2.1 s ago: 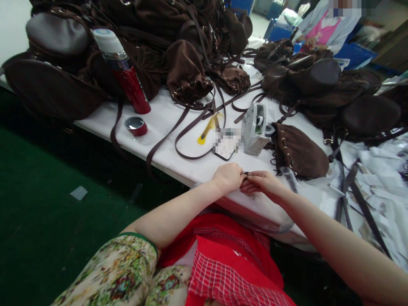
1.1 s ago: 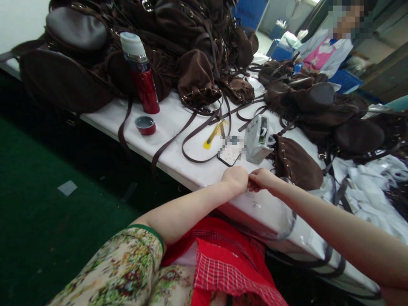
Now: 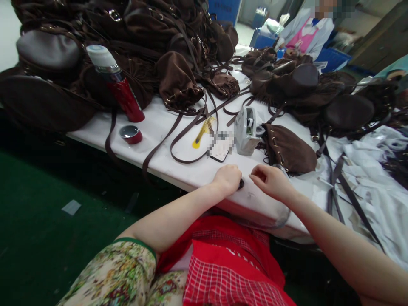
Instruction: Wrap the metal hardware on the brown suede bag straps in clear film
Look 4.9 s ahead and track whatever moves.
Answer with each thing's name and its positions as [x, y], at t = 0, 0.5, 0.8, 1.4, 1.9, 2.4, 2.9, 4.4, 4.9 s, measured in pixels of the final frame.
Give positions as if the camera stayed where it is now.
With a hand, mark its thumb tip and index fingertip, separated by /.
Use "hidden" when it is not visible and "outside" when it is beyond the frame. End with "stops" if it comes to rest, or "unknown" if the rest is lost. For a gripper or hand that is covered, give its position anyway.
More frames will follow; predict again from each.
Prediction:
left hand: [238, 177]/[237, 180] [236, 176]/[230, 176] [238, 177]/[237, 179] [236, 177]/[228, 179] [236, 180]/[235, 182] [237, 177]/[233, 178] [241, 176]/[236, 178] [239, 178]/[233, 179] [240, 176]/[241, 179]
right hand: [248, 179]/[249, 181] [238, 182]/[241, 185] [239, 189]/[238, 185] [237, 182]/[241, 187] [243, 192]/[244, 187] [238, 183]/[238, 185] [240, 188]/[244, 187] [239, 185]/[244, 188] [244, 192]/[245, 187]

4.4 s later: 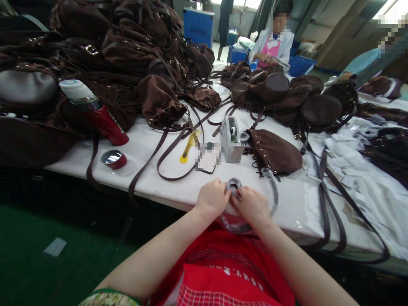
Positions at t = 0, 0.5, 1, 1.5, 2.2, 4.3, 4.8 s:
brown suede bag with film-wrapped strap: [275, 152] [275, 154] [274, 154] [276, 154] [275, 156] [283, 166] [277, 168]
left hand: [229, 190]/[224, 191] [231, 187]/[232, 189] [230, 193]/[229, 190] [225, 197]/[221, 191] [219, 196]/[221, 196] [258, 273]/[276, 248] [221, 282]/[230, 244]
right hand: [231, 196]/[237, 198] [236, 203]/[238, 197] [232, 201]/[234, 182] [231, 201]/[234, 181] [232, 202]/[233, 182] outside outside/[235, 273]

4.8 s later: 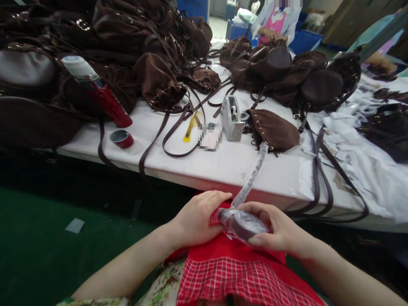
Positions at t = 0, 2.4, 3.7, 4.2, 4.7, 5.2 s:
brown suede bag with film-wrapped strap: [273, 131] [273, 131] [248, 133] [244, 133] [256, 137] [261, 138]
right hand: [252, 245]/[236, 216] [220, 169]/[218, 162] [215, 168]/[216, 168] [185, 161]/[173, 157] [179, 166]/[184, 166] [197, 172]/[200, 166]

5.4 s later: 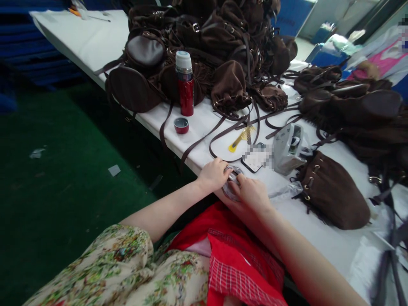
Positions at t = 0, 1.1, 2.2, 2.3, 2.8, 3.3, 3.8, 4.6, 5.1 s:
brown suede bag with film-wrapped strap: [334, 192] [337, 188] [340, 202] [341, 201] [339, 205] [336, 203] [326, 203] [344, 208] [343, 207]
left hand: [232, 170]/[229, 169] [240, 174]/[240, 174] [256, 183]/[260, 184] [256, 183]/[260, 183] [264, 186]/[266, 185] [251, 196]/[261, 197] [248, 195]/[256, 197] [275, 204]/[267, 205] [273, 191]/[275, 197]
right hand: [232, 182]/[238, 184] [248, 193]/[245, 181] [286, 207]/[289, 194] [301, 210]/[305, 197] [264, 205]/[261, 196] [271, 209]/[276, 194] outside unknown

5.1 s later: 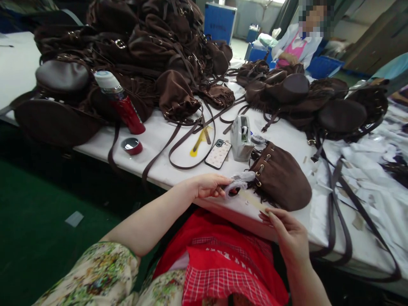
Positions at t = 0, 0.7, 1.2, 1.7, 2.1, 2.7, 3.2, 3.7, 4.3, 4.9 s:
tan paper strip: [256, 205] [242, 199] [240, 199] [237, 186] [235, 180] hidden hidden hidden hidden hidden
piece of clear tape: hidden hidden hidden hidden hidden hidden hidden hidden [249, 157] [238, 186]
left hand: [233, 183]/[235, 188] [232, 183]/[233, 188] [238, 184]/[232, 192] [237, 191]/[235, 195] [238, 191]/[237, 172] [238, 192]/[235, 193] [234, 176]/[232, 185] [236, 180]/[232, 187] [236, 180]/[234, 186] [237, 185]/[236, 191]
right hand: [270, 216]/[268, 212] [250, 217]/[250, 208] [246, 210]/[238, 202] [239, 188]/[238, 189] [236, 188]/[238, 183] [237, 186]/[235, 188] [244, 193]/[233, 182] [250, 139]/[248, 144] [246, 158]/[247, 163] [234, 185]/[239, 194]

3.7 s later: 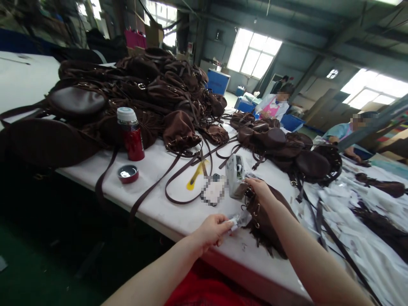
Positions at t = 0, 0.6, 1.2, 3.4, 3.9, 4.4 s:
brown suede bag with film-wrapped strap: [271, 219] [280, 217] [277, 217] [407, 226] stops
brown suede fringed bag with bare strap: hidden hidden hidden hidden [275, 149] [307, 163]
piece of clear tape: hidden [248, 197] [237, 227] hidden hidden hidden
left hand: [236, 221]/[231, 228] [236, 221]/[232, 228] [237, 227]/[235, 233] [223, 218]/[222, 222] unknown
right hand: [246, 178]/[244, 182] [245, 198]/[245, 202] [234, 226]/[238, 238] [312, 198]/[318, 202] [257, 156]/[258, 159] [343, 196]/[341, 199]

